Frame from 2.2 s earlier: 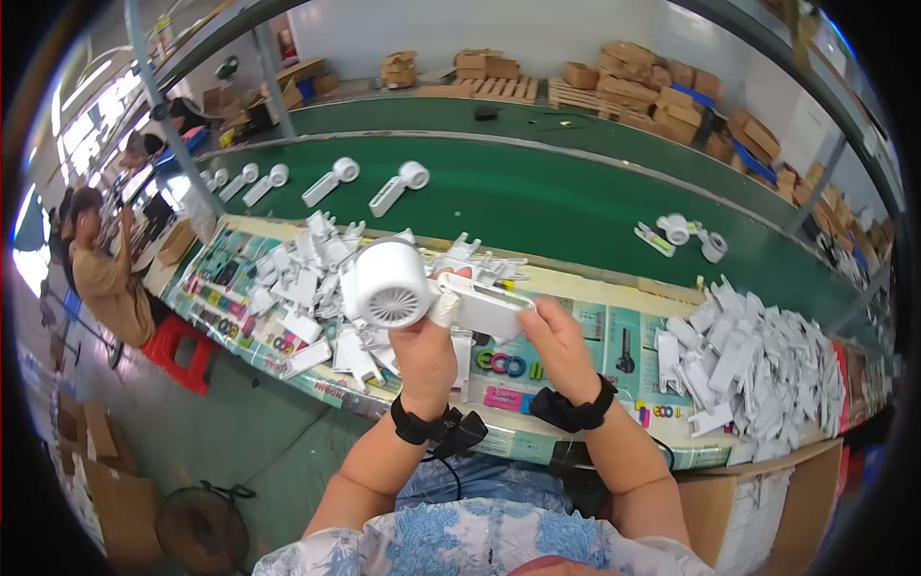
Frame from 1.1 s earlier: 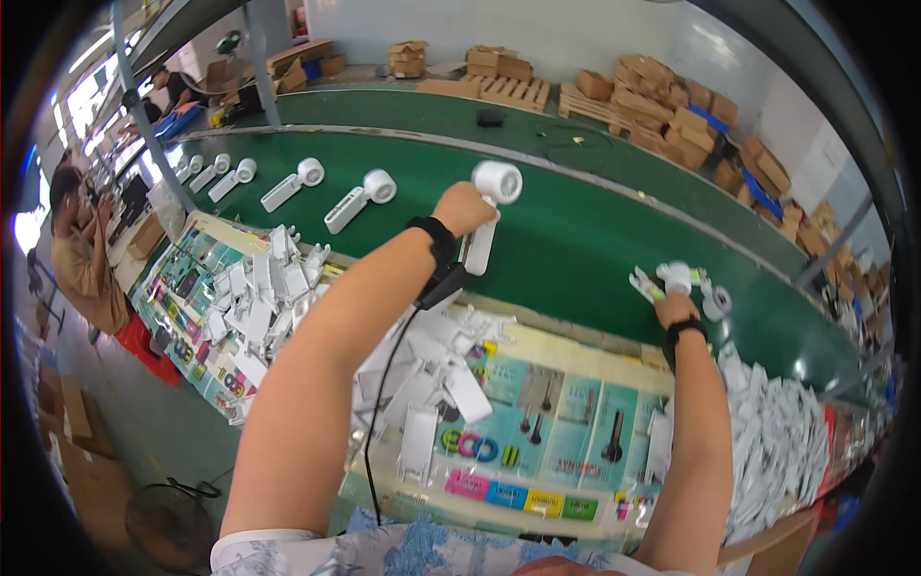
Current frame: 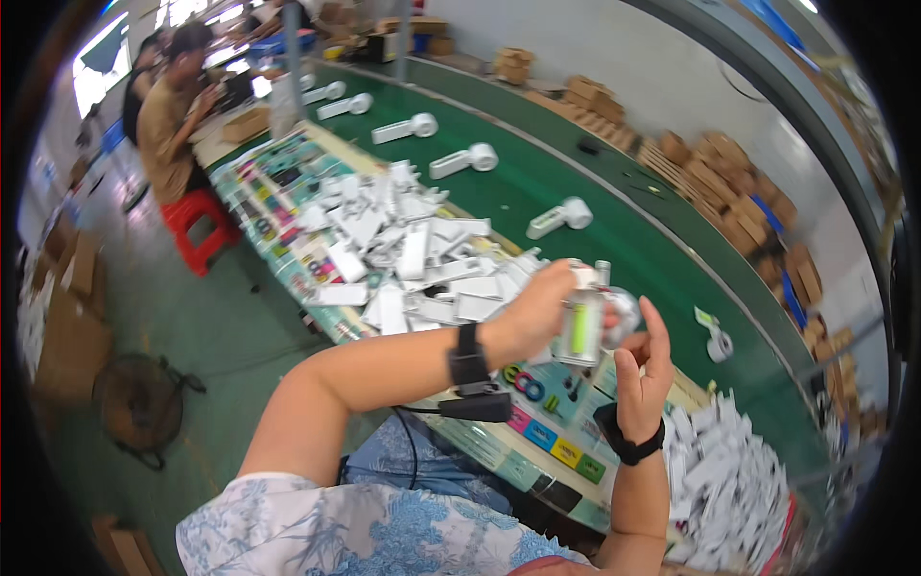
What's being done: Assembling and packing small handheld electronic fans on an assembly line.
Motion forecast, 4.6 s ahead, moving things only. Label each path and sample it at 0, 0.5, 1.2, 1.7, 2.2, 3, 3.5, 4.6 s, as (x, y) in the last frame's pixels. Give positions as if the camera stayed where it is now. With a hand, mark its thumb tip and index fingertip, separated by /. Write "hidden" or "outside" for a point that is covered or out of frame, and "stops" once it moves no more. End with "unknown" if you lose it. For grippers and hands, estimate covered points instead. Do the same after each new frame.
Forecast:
white handheld fan: (593, 320) (559, 369) (580, 396) (550, 424) (522, 327) (519, 305) (523, 295) (625, 244)
white plastic handle cover: hidden hidden hidden hidden hidden (553, 336) (569, 331) (632, 270)
left hand: (588, 273)/(604, 282) (576, 323)/(600, 326) (543, 397)/(547, 382) (521, 437)/(523, 419) (527, 315)/(545, 321) (522, 308)/(536, 288) (548, 309)/(544, 272) (625, 236)/(629, 242)
right hand: (613, 353)/(641, 306) (554, 411)/(593, 352) (605, 426)/(609, 385) (561, 447)/(570, 381) (530, 352)/(550, 313) (563, 368)/(582, 326) (582, 356)/(583, 326) (656, 269)/(640, 300)

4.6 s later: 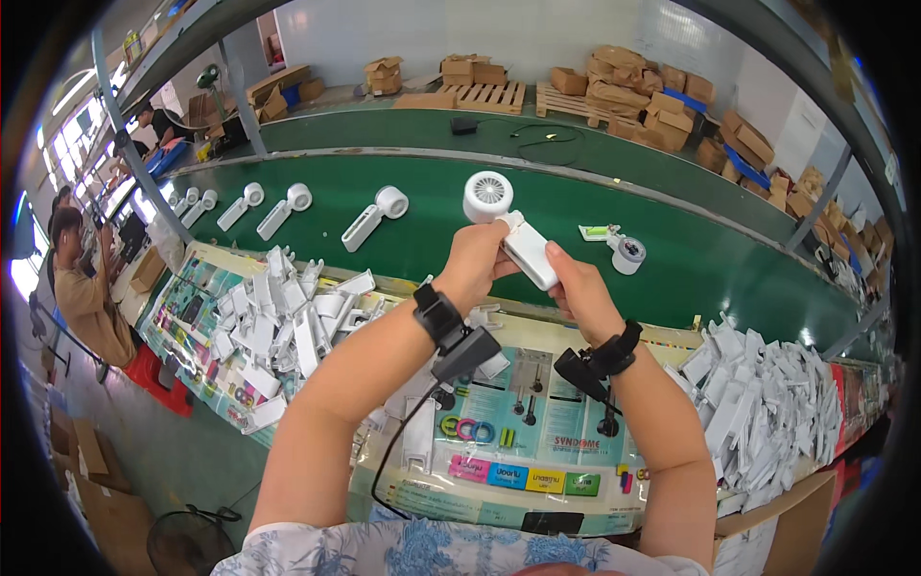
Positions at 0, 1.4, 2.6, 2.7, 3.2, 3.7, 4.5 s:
white handheld fan: (511, 228) (371, 225) stops
white handheld fan: (616, 245) (516, 408) (493, 468) (494, 471) (483, 457) (443, 360) (407, 360)
white plastic handle cover: hidden hidden hidden hidden hidden (540, 325) (458, 377)
left hand: (506, 218)/(517, 220) (490, 345)/(535, 378) (469, 473)/(469, 450) (471, 477)/(469, 456) (476, 473)/(481, 468) (451, 343)/(478, 333) (427, 356)/(437, 324)
right hand: (556, 243)/(557, 284) (588, 404)/(534, 404) (531, 483)/(510, 420) (526, 489)/(506, 421) (511, 438)/(488, 390) (543, 339)/(546, 325) (471, 394)/(461, 351)

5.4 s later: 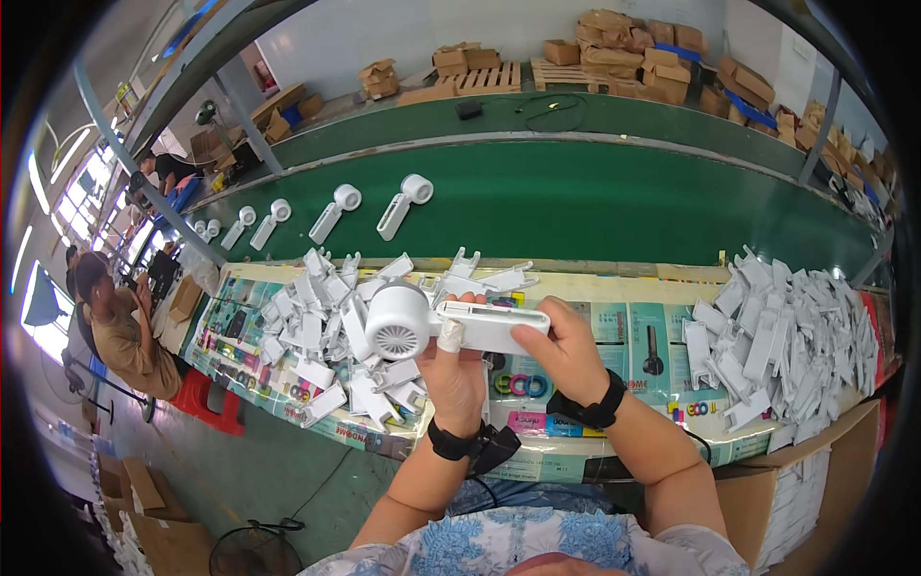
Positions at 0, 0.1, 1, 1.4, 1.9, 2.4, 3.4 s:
white handheld fan: (449, 324) (451, 329) (506, 183) (488, 193) stops
left hand: (455, 324)/(441, 297) (458, 336)/(451, 302) (509, 191)/(502, 188) (639, 283)/(642, 269) (663, 450)/(705, 435) (584, 367)/(672, 359) (545, 309)/(698, 332)
right hand: (514, 333)/(530, 327) (518, 351)/(541, 342) (545, 298)/(542, 300) (567, 299)/(563, 301) (540, 301)/(539, 304) (543, 300)/(543, 305) (537, 307)/(537, 309)

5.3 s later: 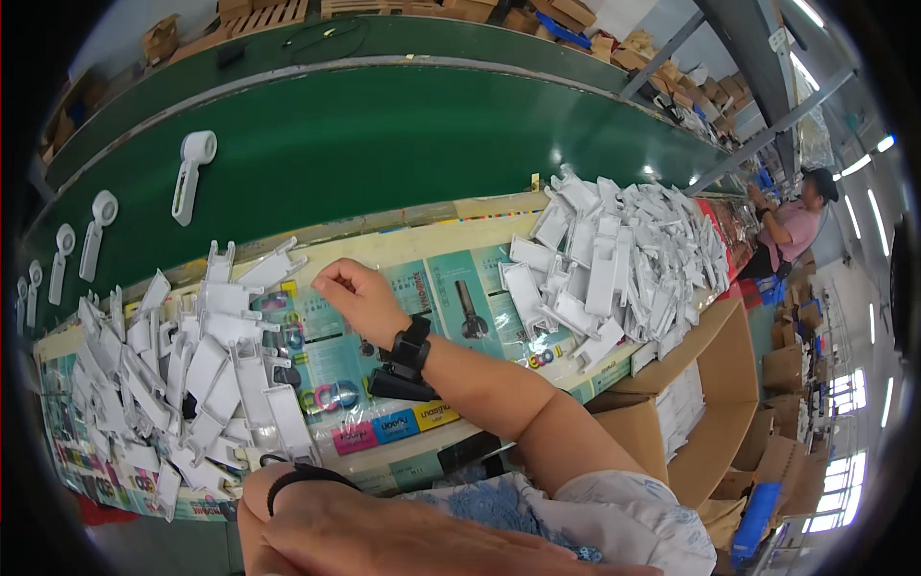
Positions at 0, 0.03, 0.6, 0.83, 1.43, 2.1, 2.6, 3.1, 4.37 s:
left hand: outside/(510, 524) outside/(505, 529) outside/(509, 566) outside outside outside outside outside outside

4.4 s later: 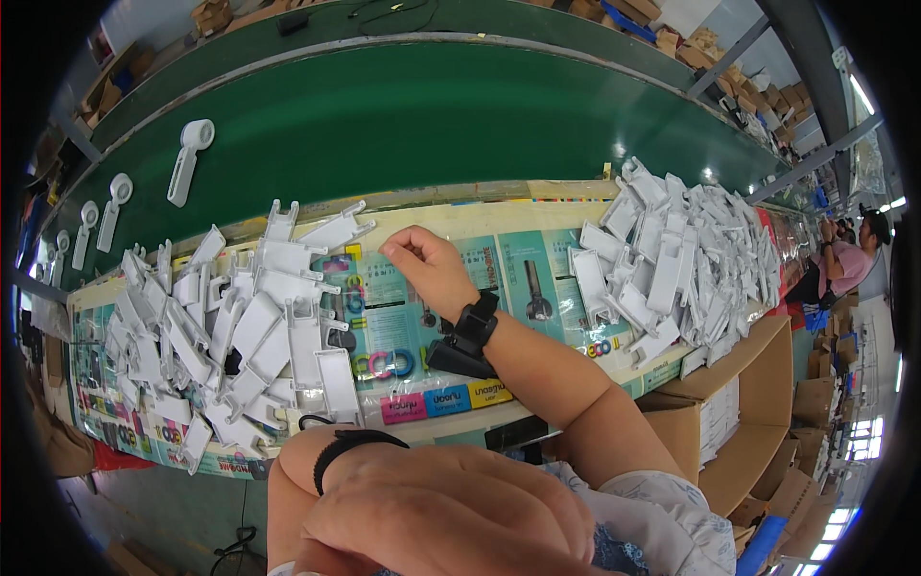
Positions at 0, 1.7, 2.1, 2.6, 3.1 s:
left hand: outside outside/(541, 567) outside outside outside

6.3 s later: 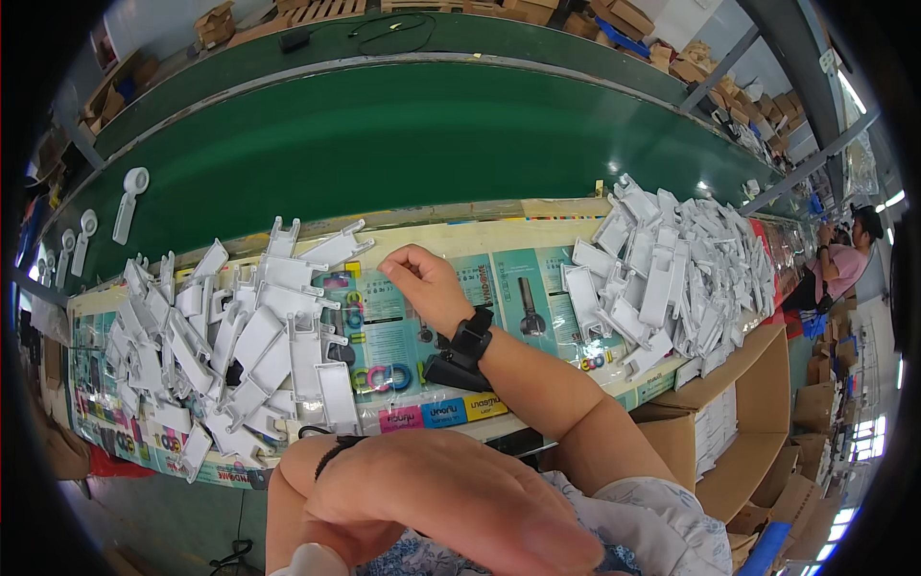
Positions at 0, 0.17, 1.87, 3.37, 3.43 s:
left hand: outside/(572, 555) outside/(578, 540) outside/(585, 525) outside outside

